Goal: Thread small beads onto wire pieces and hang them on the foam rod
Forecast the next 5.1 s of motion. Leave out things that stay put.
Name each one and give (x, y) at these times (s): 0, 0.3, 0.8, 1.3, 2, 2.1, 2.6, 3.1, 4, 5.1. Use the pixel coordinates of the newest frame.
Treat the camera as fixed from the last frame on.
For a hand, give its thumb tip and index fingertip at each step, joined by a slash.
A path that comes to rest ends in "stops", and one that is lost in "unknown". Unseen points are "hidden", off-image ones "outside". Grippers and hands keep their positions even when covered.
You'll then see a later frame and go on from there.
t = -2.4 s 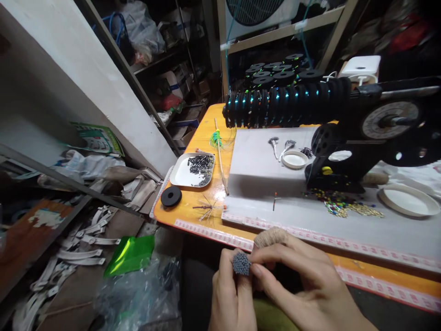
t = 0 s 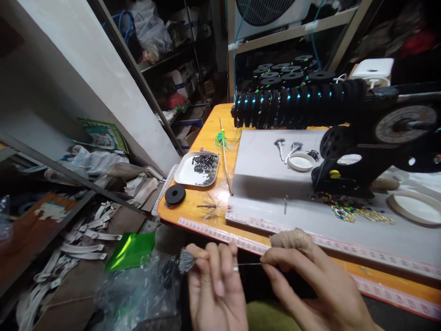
bundle of wires with gray beads: (186, 261) (222, 250) hidden hidden (207, 267) (212, 265) (210, 285) (221, 218) (228, 274) (226, 270)
bunch of wires with orange beads: (210, 208) (210, 208) (210, 208) (210, 208) (210, 208) (210, 208) (210, 208) (221, 219) (250, 251) (251, 249)
left hand: (194, 259)/(199, 262) (256, 269)/(247, 254) unknown
right hand: (274, 265)/(266, 267) (283, 265)/(276, 271) (282, 219)/(266, 219) (320, 166)/(296, 170) (277, 268)/(261, 264) (281, 275)/(260, 268) (285, 284)/(255, 271) (279, 254)/(265, 253) (269, 250)/(262, 255) (269, 252)/(260, 250)

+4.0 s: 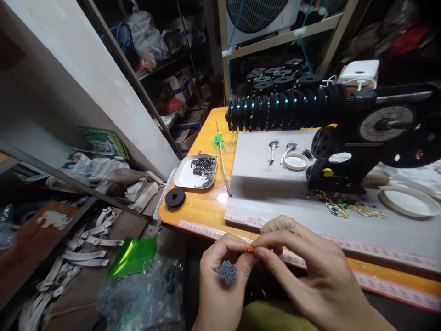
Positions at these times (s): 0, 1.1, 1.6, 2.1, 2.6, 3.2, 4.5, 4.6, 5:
bundle of wires with gray beads: (227, 272) (226, 268) (217, 272) (214, 287) (225, 286) (183, 273) (188, 212) (197, 217) (240, 245)
bunch of wires with orange beads: (248, 249) (248, 247) (234, 248) (233, 265) (244, 264) (198, 258) (205, 198) stops
left hand: (253, 249)/(253, 258) (250, 249)/(252, 261) (238, 251)/(244, 264) (235, 258)/(240, 268) (243, 259)/(248, 268) (210, 253)/(214, 261) (195, 216)/(194, 208) (204, 221)/(208, 218) (245, 249)/(243, 242)
right hand: (265, 247)/(258, 252) (265, 249)/(256, 247) (271, 250)/(263, 249) (275, 261)/(267, 262) (268, 262)/(254, 260) (269, 258)/(252, 253) (265, 236)/(257, 239) (261, 236)/(253, 239) (257, 242)/(248, 245)

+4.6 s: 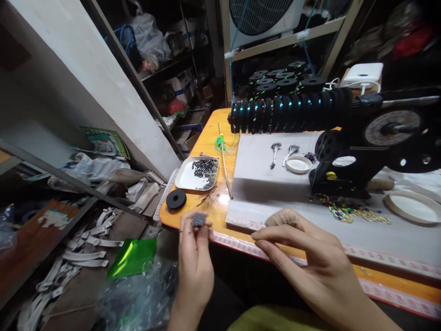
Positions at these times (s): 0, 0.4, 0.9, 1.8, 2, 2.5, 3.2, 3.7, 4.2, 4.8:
bundle of wires with gray beads: (198, 220) (241, 249) (220, 254) (238, 285) (238, 277) (168, 209) (203, 168) (194, 164) (219, 233) (216, 239)
left hand: (206, 224)/(209, 222) (246, 254)/(245, 246) (229, 254)/(238, 264) (239, 273)/(249, 281) (241, 267)/(250, 278) (184, 199)/(190, 210) (212, 173)/(208, 172) (206, 171)/(203, 174) (249, 246)/(243, 249) (252, 249)/(247, 261)
right hand: (264, 241)/(256, 244) (259, 247)/(251, 250) (274, 259)/(266, 261) (276, 270)/(260, 267) (272, 266)/(261, 269) (274, 256)/(268, 255) (281, 251)/(277, 258) (281, 250)/(274, 255) (272, 255)/(275, 269) (269, 260)/(276, 277)

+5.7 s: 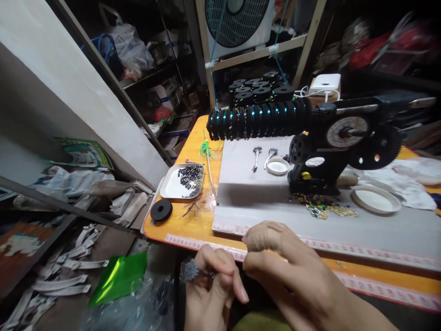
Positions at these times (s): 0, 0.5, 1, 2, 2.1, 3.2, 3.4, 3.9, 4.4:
bundle of wires with gray beads: (189, 270) (210, 278) (186, 278) (213, 270) (211, 278) (193, 277) (173, 262) (150, 234) (104, 210)
bunch of wires with orange beads: (192, 208) (192, 208) (192, 208) (192, 208) (192, 208) (192, 208) (192, 208) (192, 208) (152, 200)
left hand: (226, 272)/(230, 279) (243, 268)/(241, 265) (222, 270)/(216, 260) (225, 265)/(229, 275) (221, 269)/(226, 279) (211, 272)/(216, 277) (190, 253)/(198, 259) (166, 218)/(180, 249) (142, 192)/(151, 198)
right hand: (262, 266)/(246, 274) (286, 186)/(266, 183) (258, 280)/(242, 286) (256, 265)/(247, 275) (257, 265)/(247, 273) (251, 269)/(245, 280) (244, 261)/(235, 269) (237, 245)/(230, 254) (257, 253)/(249, 255)

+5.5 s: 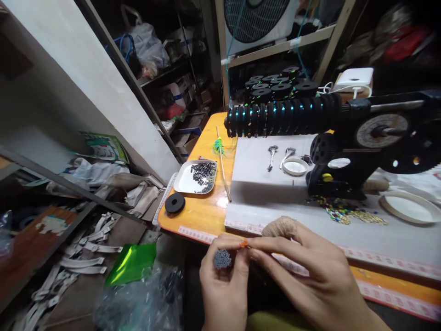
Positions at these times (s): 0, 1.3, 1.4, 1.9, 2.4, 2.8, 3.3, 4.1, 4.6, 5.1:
bundle of wires with gray beads: (222, 259) (220, 261) (222, 263) (208, 267) (190, 217) (184, 206) (244, 244) (230, 272) (245, 300) (246, 313)
bunch of wires with orange beads: (244, 245) (235, 254) (238, 255) (223, 261) (199, 210) (203, 203) stops
left hand: (242, 248)/(242, 252) (246, 253)/(247, 265) (247, 254)/(248, 264) (232, 255)/(236, 266) (199, 213)/(198, 211) (185, 209)/(191, 200) (248, 248)/(254, 250) (233, 265)/(244, 271) (242, 280)/(251, 276) (236, 278)/(242, 276)
right hand: (261, 248)/(248, 248) (275, 256)/(259, 252) (274, 258)/(259, 254) (266, 262)/(259, 268) (279, 245)/(272, 247) (270, 243)/(257, 245) (263, 241)/(252, 243) (273, 267)/(260, 269) (276, 264)/(265, 268) (275, 275)/(266, 280)

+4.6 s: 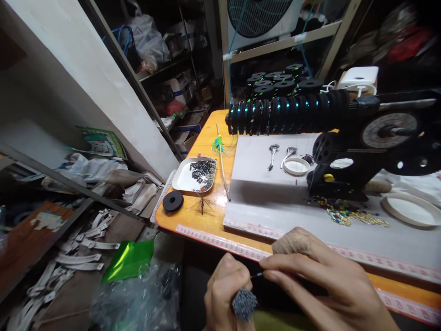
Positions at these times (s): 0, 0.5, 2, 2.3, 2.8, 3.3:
bundle of wires with gray beads: (244, 303) (245, 317) hidden (234, 252) (249, 263) (221, 256)
left hand: (241, 282)/(251, 279) (235, 281)/(242, 279) unknown
right hand: (276, 267)/(265, 271) (275, 277)/(265, 282) (291, 253)/(279, 257) (270, 258)/(264, 264) (268, 256)/(256, 260) (276, 260)/(263, 264)

